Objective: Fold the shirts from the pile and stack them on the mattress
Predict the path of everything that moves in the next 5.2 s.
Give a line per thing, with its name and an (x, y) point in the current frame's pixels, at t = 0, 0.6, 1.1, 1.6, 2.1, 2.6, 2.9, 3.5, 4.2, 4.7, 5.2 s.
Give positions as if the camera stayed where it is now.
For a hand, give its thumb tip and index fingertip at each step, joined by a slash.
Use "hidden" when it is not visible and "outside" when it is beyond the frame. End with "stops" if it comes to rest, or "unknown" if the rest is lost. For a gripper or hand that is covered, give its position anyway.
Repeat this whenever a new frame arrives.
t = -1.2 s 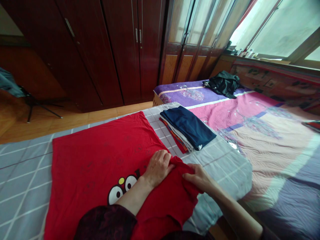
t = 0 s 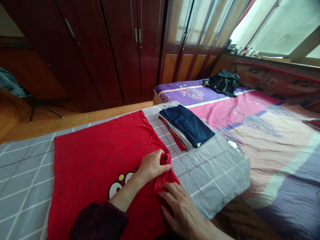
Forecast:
left hand: (169, 163)/(165, 156) (163, 156)/(163, 158) (163, 158)/(161, 161) (162, 158)/(161, 159) (161, 158)/(160, 159) (161, 158)/(160, 158) (172, 163)/(172, 158) (171, 166)/(166, 148) outside outside outside
right hand: (167, 206)/(157, 195) (180, 211)/(170, 199) (163, 194)/(160, 197) (176, 218)/(167, 213) (174, 217)/(165, 214) (163, 211)/(163, 216) (172, 219)/(167, 222) (165, 209)/(161, 212) (114, 236)/(89, 233) outside outside

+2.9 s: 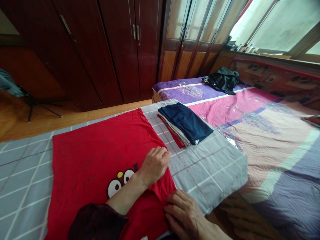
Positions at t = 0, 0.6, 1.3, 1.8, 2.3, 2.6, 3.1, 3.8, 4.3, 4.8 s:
left hand: (169, 161)/(170, 155) (169, 163)/(164, 146) outside outside outside outside outside outside outside (56, 239)/(59, 227)
right hand: (170, 214)/(164, 217) (163, 205)/(158, 207) (112, 231)/(88, 228) outside outside outside outside outside outside outside

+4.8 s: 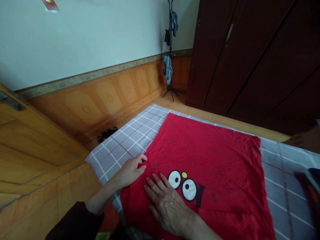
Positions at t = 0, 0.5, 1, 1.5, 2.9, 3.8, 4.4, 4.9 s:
left hand: (145, 165)/(148, 161) (152, 153)/(156, 151) (154, 155)/(154, 155) (155, 153)/(154, 155) (165, 165)/(168, 151) (186, 125)/(182, 118) (270, 161)/(263, 145) (229, 171)/(238, 155)
right hand: (153, 207)/(143, 186) (170, 188)/(161, 172) (167, 191)/(159, 183) (168, 189)/(162, 186) (157, 191)/(157, 182) (158, 184)/(155, 178) unknown

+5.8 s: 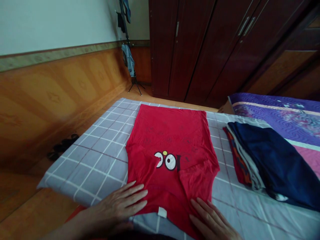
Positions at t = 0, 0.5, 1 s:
left hand: (129, 223)/(148, 204) (122, 186)/(147, 173) (121, 181)/(146, 175)
right hand: (204, 234)/(190, 215) (219, 215)/(197, 198) (218, 209)/(194, 194)

